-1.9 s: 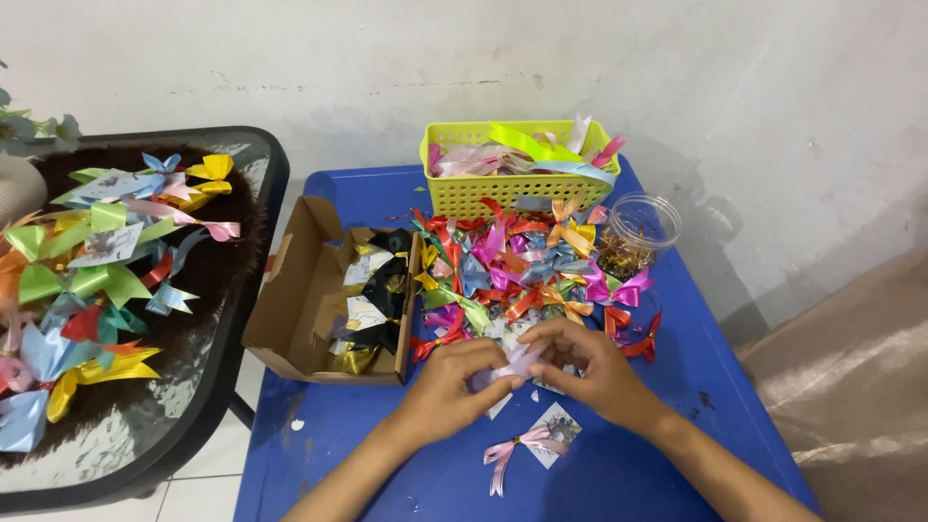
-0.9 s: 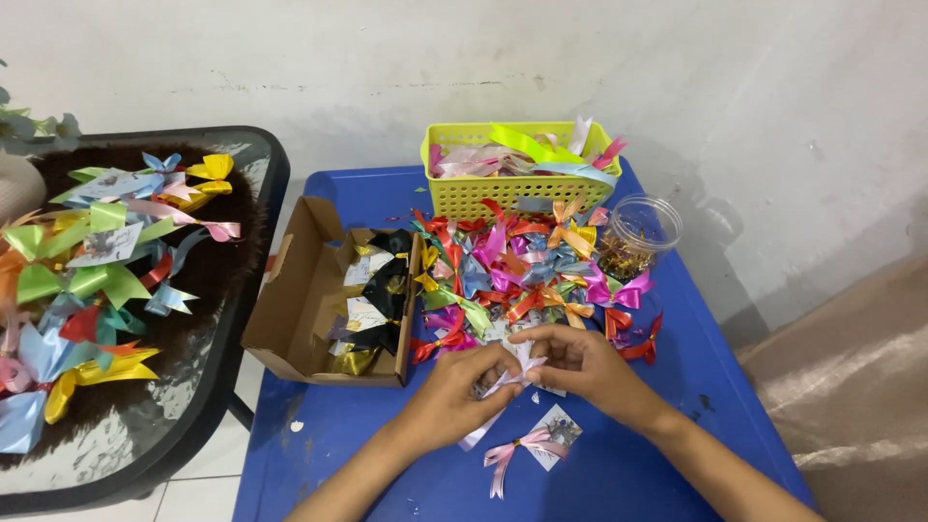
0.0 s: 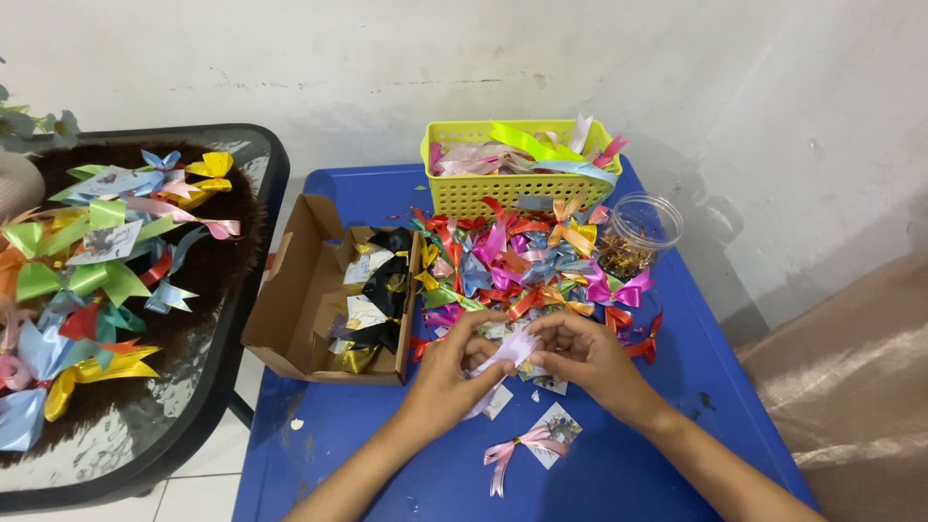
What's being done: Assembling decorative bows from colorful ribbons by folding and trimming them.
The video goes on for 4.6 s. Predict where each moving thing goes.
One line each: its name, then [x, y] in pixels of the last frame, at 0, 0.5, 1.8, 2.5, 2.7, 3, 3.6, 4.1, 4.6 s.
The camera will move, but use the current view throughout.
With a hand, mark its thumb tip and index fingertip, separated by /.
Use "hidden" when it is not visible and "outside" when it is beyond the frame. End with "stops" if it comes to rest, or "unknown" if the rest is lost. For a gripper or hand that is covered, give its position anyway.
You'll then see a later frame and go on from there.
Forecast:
pale lavender satin ribbon: [508, 354] [495, 386] [498, 394] [496, 406] [495, 409] [495, 410] [495, 407] [502, 406] [507, 382]
left hand: [514, 366]/[508, 321] [507, 360]/[514, 346] [505, 361]/[514, 353] [505, 366]/[518, 365] [518, 368]/[520, 366] [517, 370]/[518, 365] [515, 369]/[509, 349] [520, 374]/[518, 345] [516, 363]/[519, 378]
right hand: [530, 360]/[523, 335] [530, 353]/[531, 352] [528, 349]/[526, 345] [524, 362]/[517, 361] [521, 365]/[516, 361] [521, 368]/[518, 334] [524, 366]/[519, 335] [526, 361]/[519, 360] [533, 352]/[526, 343]

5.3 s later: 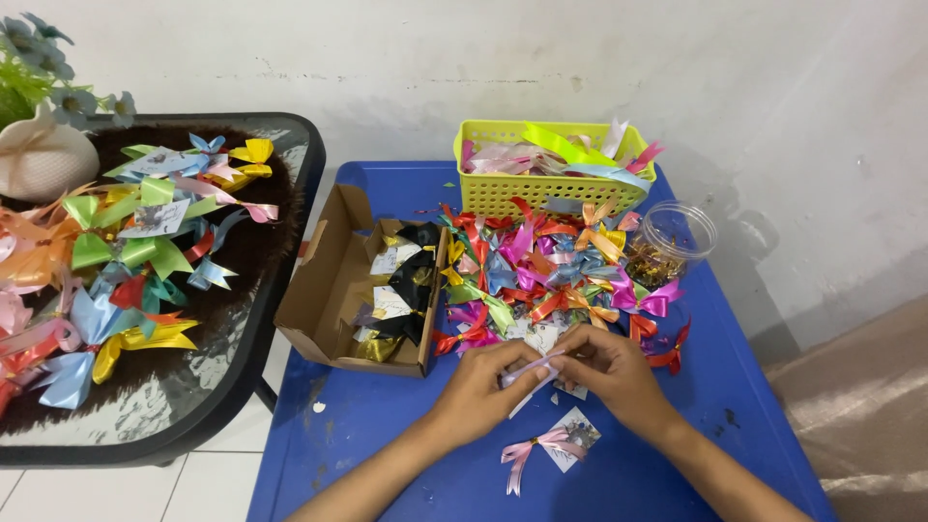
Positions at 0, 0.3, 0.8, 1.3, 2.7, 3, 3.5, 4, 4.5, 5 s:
pale lavender satin ribbon: [529, 376] [533, 377] [534, 372] [523, 375] [519, 388] [514, 396] stops
light orange ribbon bow: [594, 310] [594, 310] [594, 310] [594, 310] [594, 310] [594, 310] [594, 310] [594, 310] [594, 310] [572, 335]
left hand: [547, 370]/[550, 375] [541, 359]/[543, 366] [537, 356]/[541, 362] [530, 351]/[539, 352] [539, 364]/[544, 370] [544, 362]/[547, 372] [541, 363]/[544, 373] [531, 358]/[534, 353] [534, 351]/[532, 348] [532, 347]/[530, 347]
right hand: [552, 362]/[549, 360] [549, 365]/[544, 351] [547, 366]/[543, 343] [549, 362]/[536, 318] [548, 365]/[553, 365] [547, 365]/[557, 366] [546, 365]/[549, 333] [611, 307]/[608, 295] [598, 345]/[601, 327] [619, 352]/[605, 326]

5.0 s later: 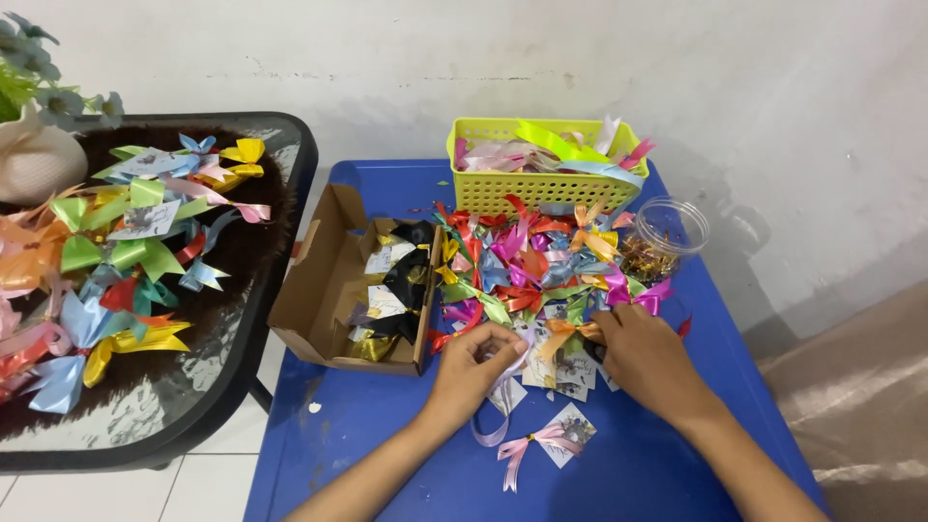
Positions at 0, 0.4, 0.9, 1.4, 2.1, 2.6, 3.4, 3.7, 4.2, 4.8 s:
black-handled scissors: [590, 345] [585, 345] [582, 333] [582, 333] [585, 338] [583, 340] [544, 380] stops
light orange ribbon bow: [567, 334] [561, 333] [552, 382] [552, 382] [552, 382] [552, 382] [552, 382] [552, 382] hidden hidden
left hand: [527, 346]/[525, 346] [527, 346]/[528, 348] [543, 365]/[538, 375] [540, 364]/[540, 366] [538, 361]/[537, 361] [527, 349]/[525, 353] [510, 336]/[512, 337] stops
right hand: [613, 350]/[600, 324] [604, 351]/[589, 334] [550, 356]/[543, 353] [553, 363]/[539, 351] [606, 348]/[590, 323] [612, 342]/[592, 324] [530, 394]/[513, 370] [528, 392]/[520, 379] [529, 392]/[520, 380] [528, 393]/[513, 370]

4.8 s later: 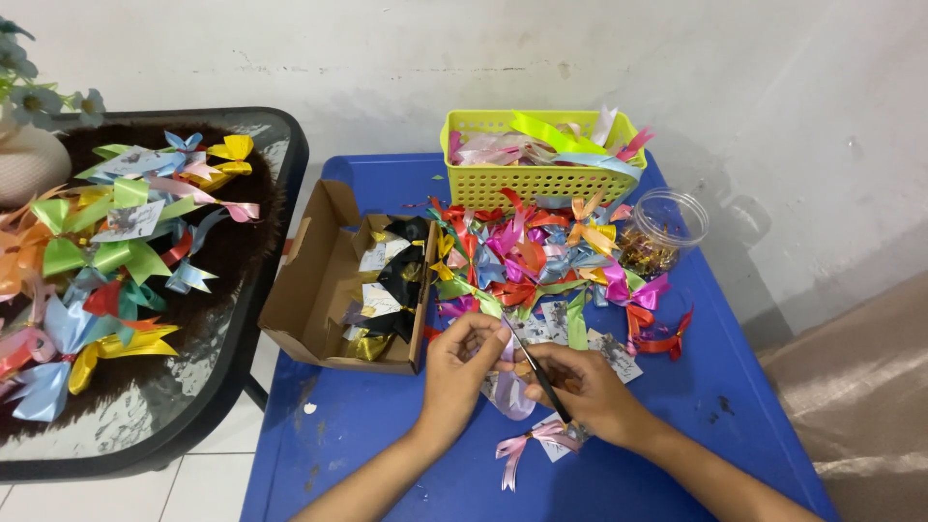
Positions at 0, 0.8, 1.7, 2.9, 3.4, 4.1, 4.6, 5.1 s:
right hand: [524, 387]/[508, 364] [525, 391]/[517, 360] [526, 394]/[527, 369] stops

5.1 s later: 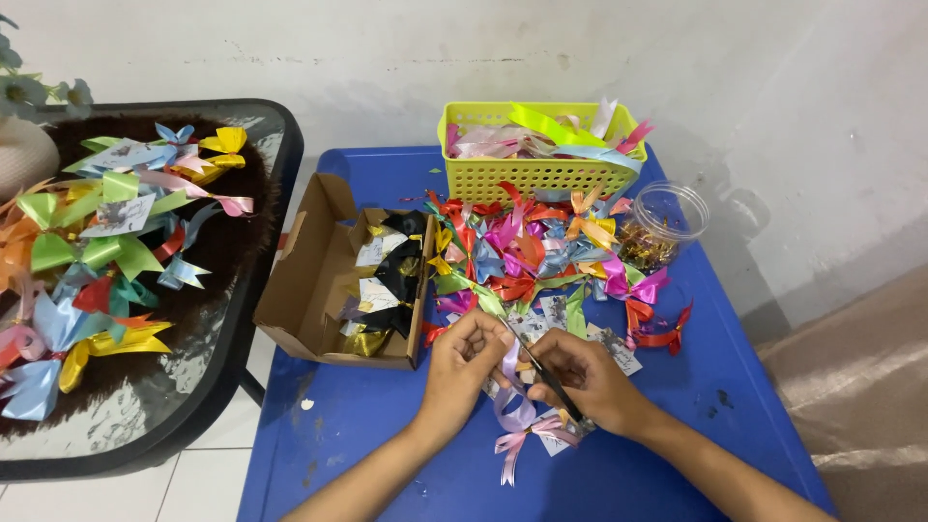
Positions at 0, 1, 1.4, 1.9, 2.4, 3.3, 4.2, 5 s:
right hand: [526, 391]/[525, 369] [529, 396]/[529, 373] [530, 394]/[531, 370] [527, 390]/[532, 371] [527, 389]/[526, 368] [531, 390]/[530, 372] [530, 389]/[530, 372] [532, 376]/[523, 343]

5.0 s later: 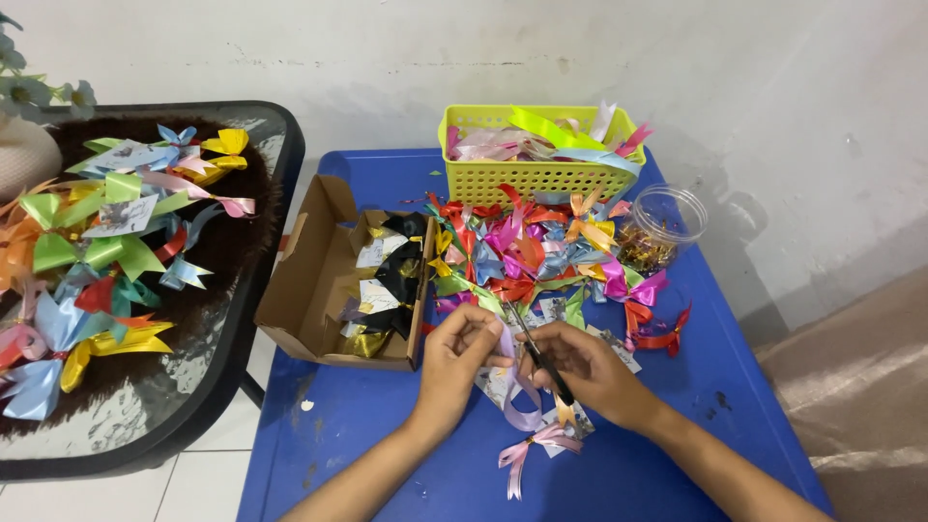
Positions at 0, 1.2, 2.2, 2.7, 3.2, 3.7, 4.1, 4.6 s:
right hand: [532, 377]/[523, 345] [529, 381]/[515, 350] [537, 371]/[522, 351] [554, 366]/[538, 328] [532, 373]/[525, 337] [529, 376]/[518, 352] stops

